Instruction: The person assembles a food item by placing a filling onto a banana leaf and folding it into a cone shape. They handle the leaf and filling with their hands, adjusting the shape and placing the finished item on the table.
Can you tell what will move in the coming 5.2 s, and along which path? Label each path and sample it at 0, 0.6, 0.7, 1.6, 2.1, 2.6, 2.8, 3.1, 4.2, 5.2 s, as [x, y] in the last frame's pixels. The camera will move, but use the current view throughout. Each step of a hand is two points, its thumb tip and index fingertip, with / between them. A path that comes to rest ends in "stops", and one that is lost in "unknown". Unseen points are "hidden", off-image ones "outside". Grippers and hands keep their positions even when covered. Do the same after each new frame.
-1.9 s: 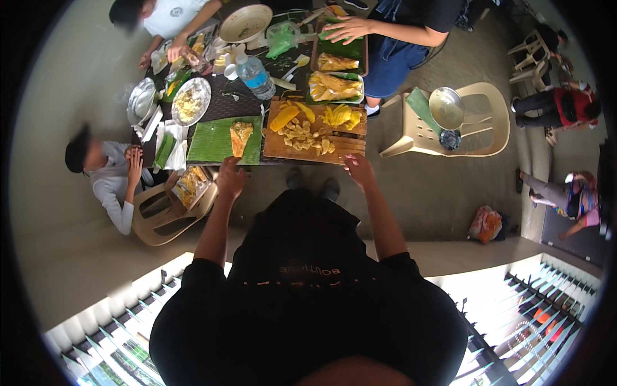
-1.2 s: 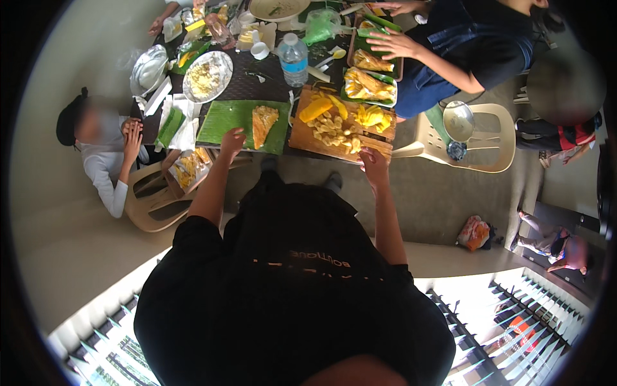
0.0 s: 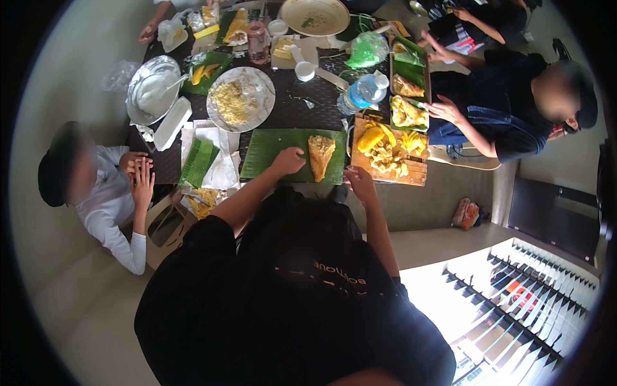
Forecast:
left hand: [303, 161]/[301, 154] [297, 159]/[295, 150] [296, 158]/[293, 148] [270, 172]/[267, 165] [277, 147]/[279, 144] [288, 137]/[290, 135] [290, 144]/[293, 141] [292, 149]/[295, 145] [277, 193]/[272, 187] [279, 155]/[276, 147]
right hand: [347, 172]/[348, 169] [369, 180]/[367, 176] [374, 184]/[371, 179] [369, 185]/[366, 179] [331, 173]/[333, 168] [333, 176]/[335, 174] [335, 169]/[338, 167] [344, 172]/[345, 169] [395, 184]/[389, 181] [371, 174]/[365, 171]

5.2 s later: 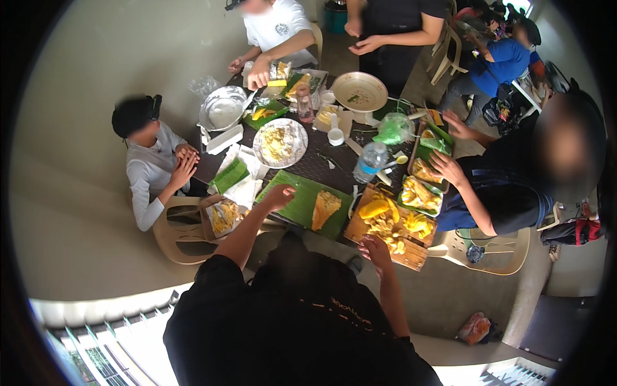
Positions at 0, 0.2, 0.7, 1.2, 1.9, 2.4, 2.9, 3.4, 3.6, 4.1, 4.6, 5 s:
left hand: [293, 197]/[294, 191] [287, 188]/[290, 183] [281, 174]/[284, 172] [287, 178]/[291, 176] [287, 183]/[292, 181] [275, 176]/[279, 174] [269, 169]/[270, 164] [276, 144]/[267, 128] [280, 148]/[269, 132] [282, 153]/[278, 136] [274, 148]/[277, 141] [273, 144]/[274, 142]
right hand: [364, 239]/[362, 237] [338, 222]/[338, 220] [312, 210]/[315, 212] [312, 215]/[315, 217] [310, 221]/[312, 222] [311, 213]/[313, 215] [330, 233]/[330, 232] [354, 234]/[352, 232] [344, 227]/[342, 227] [330, 216]/[329, 219] [320, 216]/[319, 218] [323, 218]/[323, 220]

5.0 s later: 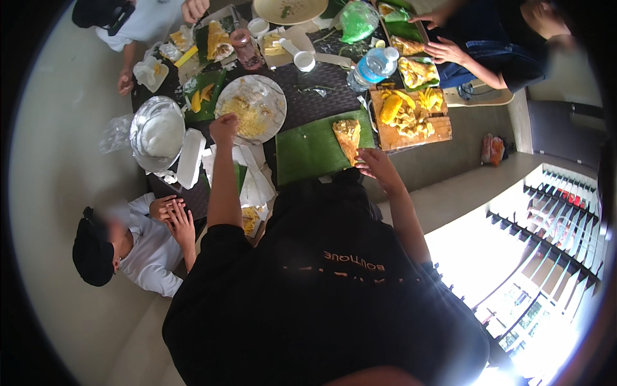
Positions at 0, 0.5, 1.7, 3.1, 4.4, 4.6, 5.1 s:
pinch of grated cheese: [234, 118] [230, 111] [243, 116] [209, 111] [309, 126] stops
left hand: [235, 117]/[234, 114] [231, 109]/[229, 112] [250, 120]/[248, 116] [211, 114]/[210, 115] [309, 128]/[308, 125] stops
right hand: [361, 152]/[357, 152] [373, 153]/[367, 153] [370, 160]/[366, 161] [412, 159]/[405, 160] [421, 157]/[414, 159] stops

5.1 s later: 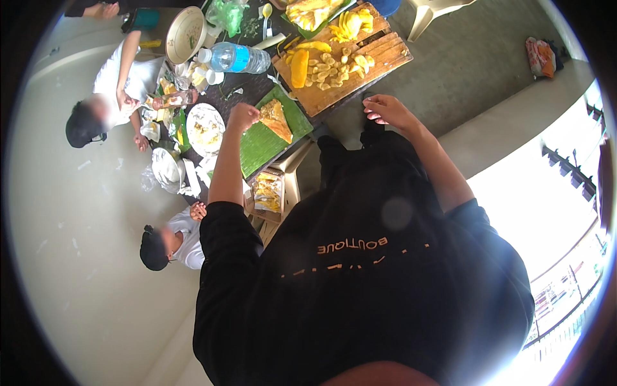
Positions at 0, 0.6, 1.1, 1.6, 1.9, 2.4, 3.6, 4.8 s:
pinch of grated cheese: [259, 116] [259, 116] [261, 116] [270, 108] [271, 105] hidden hidden hidden
left hand: [257, 117]/[257, 114] [257, 120]/[257, 115] [260, 116]/[260, 114] [269, 111]/[269, 109] [271, 111]/[270, 107] [257, 120]/[256, 114] [216, 127]/[213, 135] [210, 128]/[214, 136]
right hand: [366, 103]/[365, 106] [365, 101]/[365, 104] [365, 102]/[365, 104] [362, 98]/[362, 101] [359, 97]/[359, 100] [332, 104]/[334, 105] [284, 125]/[288, 124] [283, 126]/[291, 126]

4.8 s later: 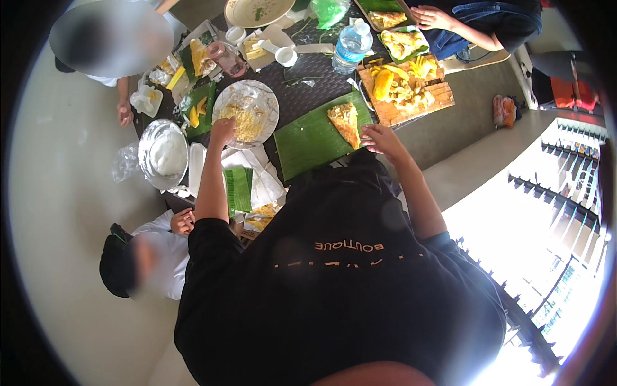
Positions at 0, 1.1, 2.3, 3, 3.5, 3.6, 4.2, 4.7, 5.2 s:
pinch of grated cheese: [232, 121] [244, 117] [333, 116] [327, 117] [325, 115] [326, 114] [331, 111] [330, 110] [325, 113]
left hand: [235, 116]/[233, 128] [248, 111]/[247, 121] [336, 119]/[325, 120] [329, 120]/[320, 116] [325, 117]/[321, 114] [325, 116]/[322, 113] [328, 111]/[327, 111] [326, 111]/[325, 111] [322, 116]/[322, 117]
right hand: [364, 128]/[362, 132] [374, 133]/[370, 135] [413, 114]/[405, 119] [416, 114]/[409, 118] [414, 113]/[406, 118] [414, 113]/[406, 118] [413, 116]/[405, 120] [415, 117]/[407, 121] [409, 115]/[402, 118]

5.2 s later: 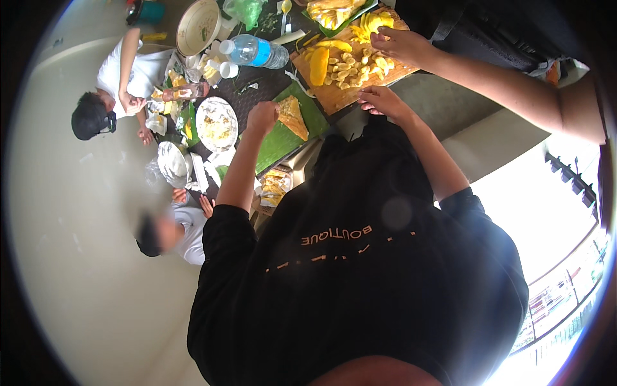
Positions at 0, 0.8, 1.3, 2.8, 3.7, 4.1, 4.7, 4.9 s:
pinch of grated cheese: hidden hidden hidden [237, 126] [291, 110] stops
left hand: [275, 113]/[276, 113] [229, 129]/[234, 130] [223, 132]/[223, 130] [234, 118]/[237, 123] [289, 113]/[286, 110] stops
right hand: [360, 93]/[358, 97] [318, 107]/[322, 108] [289, 113]/[296, 113] [323, 107]/[326, 107] [348, 116]/[347, 117] stops

